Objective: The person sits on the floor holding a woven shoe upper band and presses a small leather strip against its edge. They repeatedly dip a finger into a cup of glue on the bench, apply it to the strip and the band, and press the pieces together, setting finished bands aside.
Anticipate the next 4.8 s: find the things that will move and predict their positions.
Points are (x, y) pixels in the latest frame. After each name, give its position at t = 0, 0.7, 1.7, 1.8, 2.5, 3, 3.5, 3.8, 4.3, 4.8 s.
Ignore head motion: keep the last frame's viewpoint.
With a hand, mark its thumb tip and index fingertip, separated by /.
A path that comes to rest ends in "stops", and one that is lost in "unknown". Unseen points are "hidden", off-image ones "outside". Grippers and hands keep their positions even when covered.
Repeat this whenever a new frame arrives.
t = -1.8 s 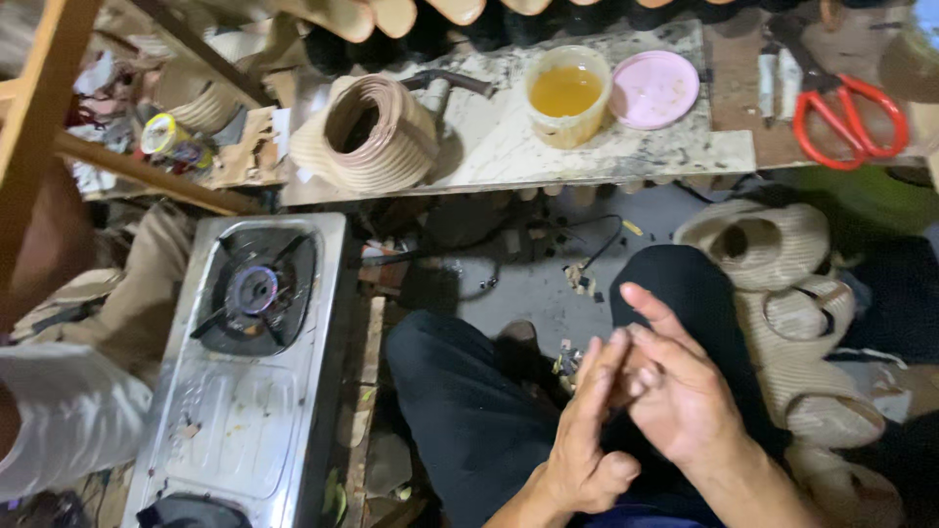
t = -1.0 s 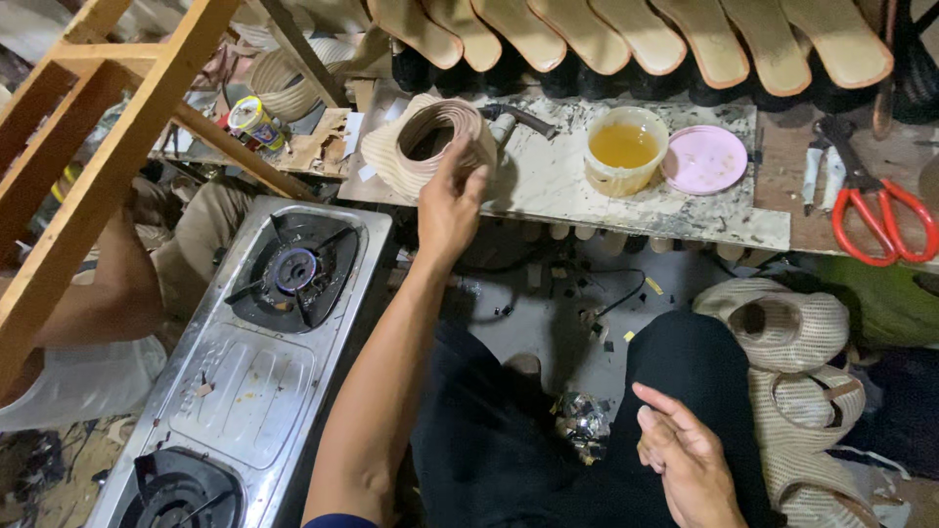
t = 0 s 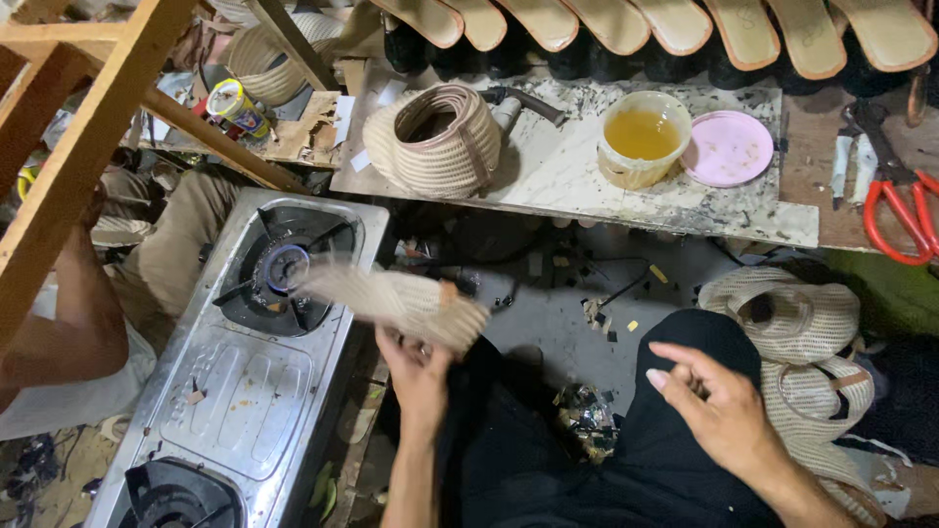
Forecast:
cream woven shoe upper with tan leather strip: (403, 304) (437, 432) (450, 455) (463, 455) (550, 468) (502, 487) (449, 486) (493, 473) (530, 476) (511, 451)
left hand: (447, 337)/(396, 311) (476, 413)/(420, 376) (519, 394)/(540, 384) (530, 393)/(551, 385) (541, 401)/(557, 385) (491, 394)/(497, 375) (475, 402)/(497, 388) (511, 376)/(535, 363) (545, 384)/(571, 368) (503, 366)/(522, 349)
right hand: (657, 385)/(655, 351) (608, 192)/(627, 117) (593, 417)/(564, 387) (601, 426)/(564, 400) (616, 405)/(580, 409) (631, 255)/(622, 221) (611, 176)/(637, 153) (594, 381)/(574, 359) (612, 403)/(579, 393) (591, 418)/(575, 373)

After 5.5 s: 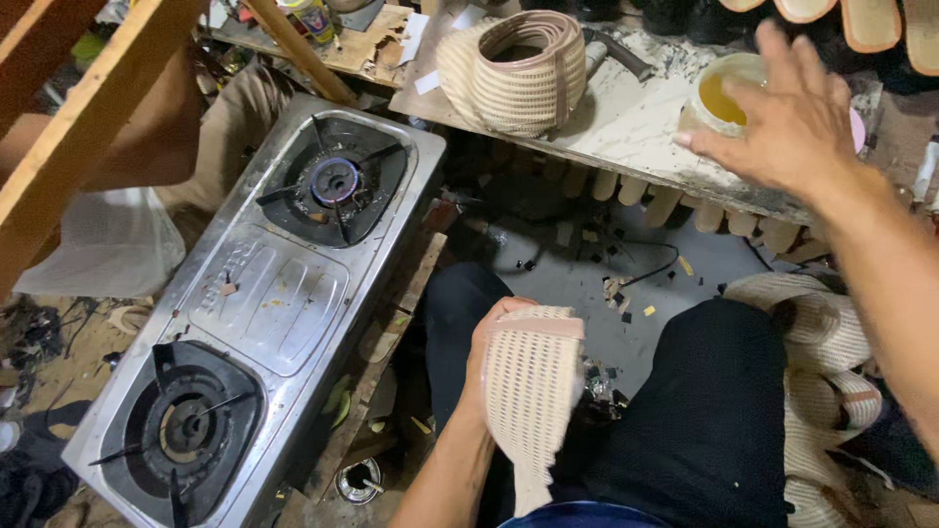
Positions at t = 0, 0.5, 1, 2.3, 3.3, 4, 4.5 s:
cream woven shoe upper with tan leather strip: (528, 389) (532, 405) (542, 405) (537, 384) (558, 396) (520, 402) (557, 404)
left hand: (524, 310)/(539, 310) (544, 312)/(561, 306) (560, 329)/(574, 310) (562, 320)/(584, 322) (577, 343)/(595, 341) (544, 349)/(567, 354) (591, 356)/(615, 362)
right hand: (668, 136)/(709, 76) (631, 336)/(622, 304) (639, 379)/(620, 362) (621, 366)/(606, 329) (628, 338)/(624, 273) (695, 175)/(716, 179) (649, 376)/(617, 344)

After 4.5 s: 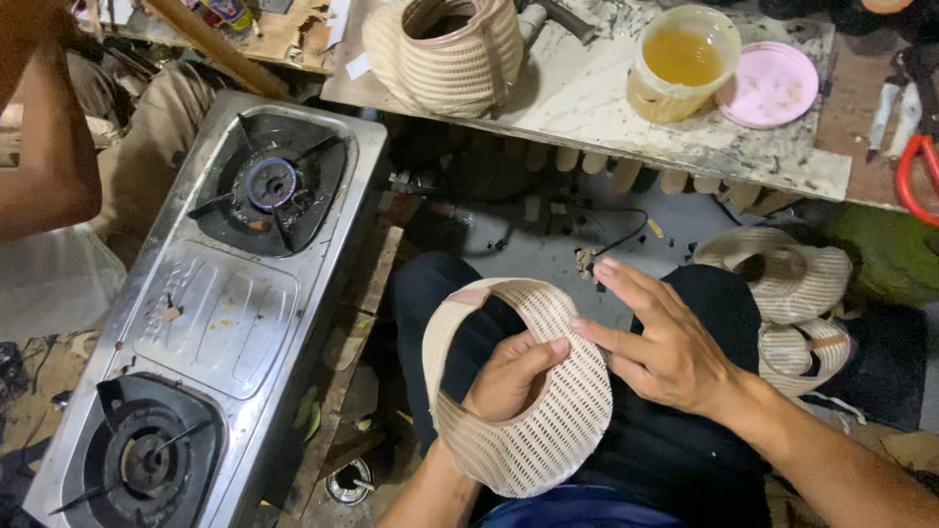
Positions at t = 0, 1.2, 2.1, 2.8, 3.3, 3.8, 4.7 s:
cream woven shoe upper with tan leather strip: (525, 393) (508, 411) (496, 407) (512, 427) (512, 427) (501, 400) (518, 411)
left hand: (555, 340)/(581, 344) (548, 354)/(568, 351) (527, 343)/(550, 333) (563, 382)/(584, 369) (545, 353)/(549, 349) (513, 338)/(523, 329) (547, 361)/(575, 340)
right hand: (616, 353)/(580, 326) (600, 341)/(585, 289) (621, 285)/(609, 263) (616, 335)/(580, 334) (589, 375)/(579, 298) (619, 103)/(651, 37) (615, 331)/(586, 312)

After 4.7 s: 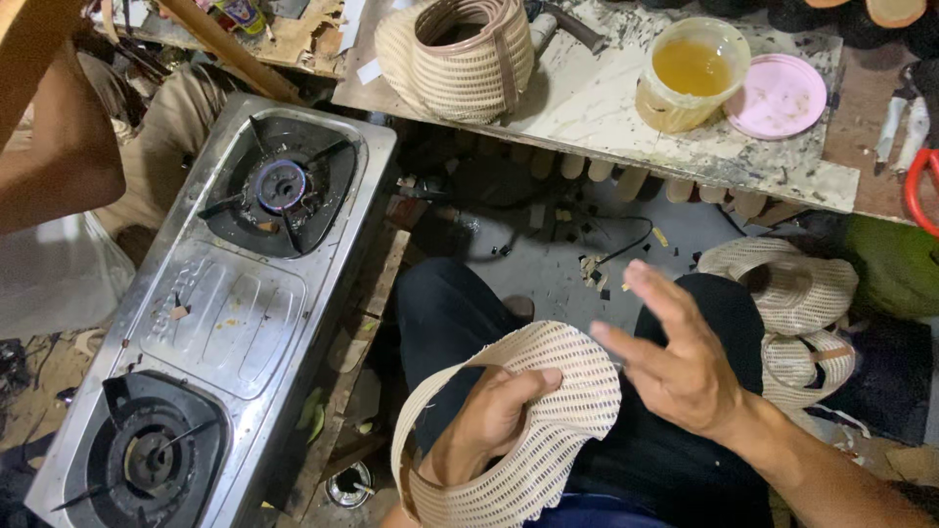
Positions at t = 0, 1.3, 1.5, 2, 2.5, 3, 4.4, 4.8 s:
cream woven shoe upper with tan leather strip: (521, 422) (553, 435) (561, 447) (574, 472) (574, 383) (577, 317) (586, 296) (564, 278)
left hand: (551, 373)/(579, 352) (579, 389)/(584, 369) (586, 400)/(593, 381) (599, 413)/(624, 371) (588, 312)/(608, 306) (581, 247)/(589, 253) (595, 265)/(608, 255) (565, 234)/(572, 244)
right hand: (620, 344)/(592, 324) (687, 411)/(698, 356) (692, 414)/(689, 375) (708, 379)/(665, 353) (662, 341)/(685, 258) (668, 164)/(679, 111) (676, 201)/(642, 168) (622, 258)/(638, 200)

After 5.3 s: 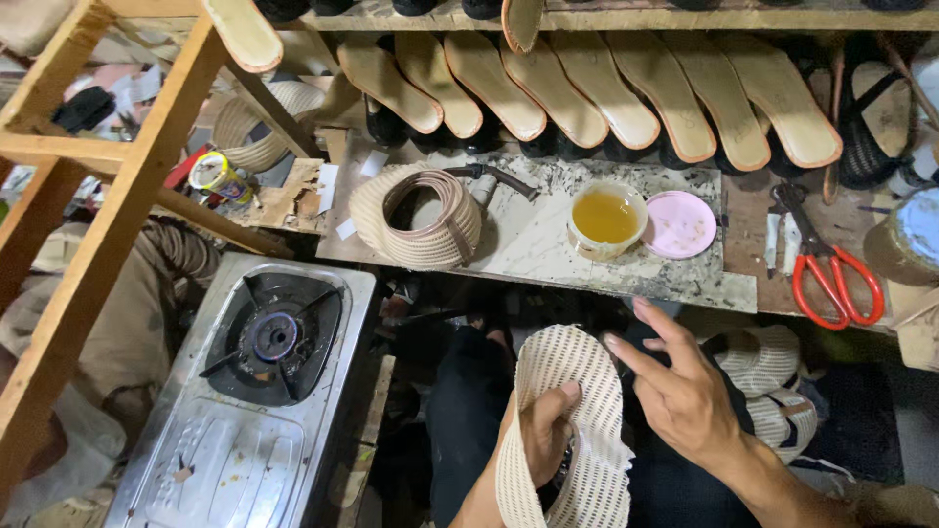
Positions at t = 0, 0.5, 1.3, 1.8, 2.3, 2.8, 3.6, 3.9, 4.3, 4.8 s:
cream woven shoe upper with tan leather strip: (568, 428) (552, 434) (524, 443) (555, 452) (550, 448) (538, 450) (542, 453) (537, 452) (519, 450) (535, 450)
left hand: (566, 394)/(576, 386) (551, 402)/(550, 385) (536, 394)/(541, 393) (573, 419)/(577, 393) (559, 402)/(560, 387) (555, 396)/(561, 391) (562, 409)/(567, 399) (554, 406)/(565, 405) (537, 401)/(546, 394) (554, 399)/(560, 392)
right hand: (640, 372)/(608, 339) (592, 421)/(591, 347) (582, 250)/(595, 233) (609, 393)/(590, 371) (623, 403)/(594, 389) (597, 298)/(596, 258) (609, 371)/(578, 351) (585, 263)/(583, 216) (588, 319)/(581, 312) (612, 404)/(581, 395)

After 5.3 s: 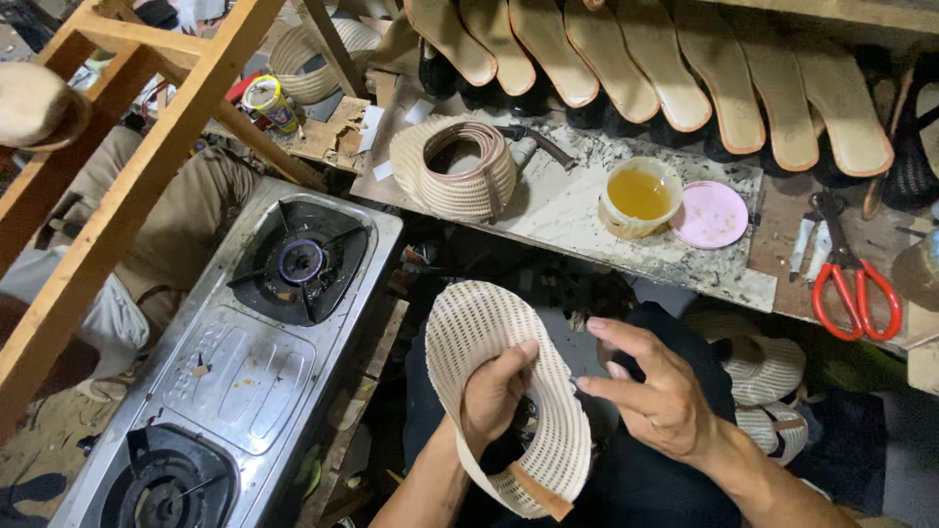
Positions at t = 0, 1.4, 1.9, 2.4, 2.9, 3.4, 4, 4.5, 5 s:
cream woven shoe upper with tan leather strip: (508, 396) (521, 398) (518, 397) (510, 389) (531, 415) (517, 419) (494, 410) (499, 400) (508, 396)
left hand: (534, 345)/(540, 343) (555, 366)/(560, 395) (542, 362)/(546, 375) (533, 352)/(542, 358) (552, 360)/(558, 349) (531, 369)/(538, 371) (548, 371)/(563, 379) (557, 385)/(575, 383) (544, 369)/(560, 357)
right hand: (598, 379)/(576, 371) (606, 390)/(586, 370) (628, 252)/(632, 213) (580, 396)/(551, 369) (579, 374)/(598, 306) (601, 237)/(627, 188) (594, 398)/(565, 374) (605, 382)/(579, 363) (632, 300)/(615, 277)

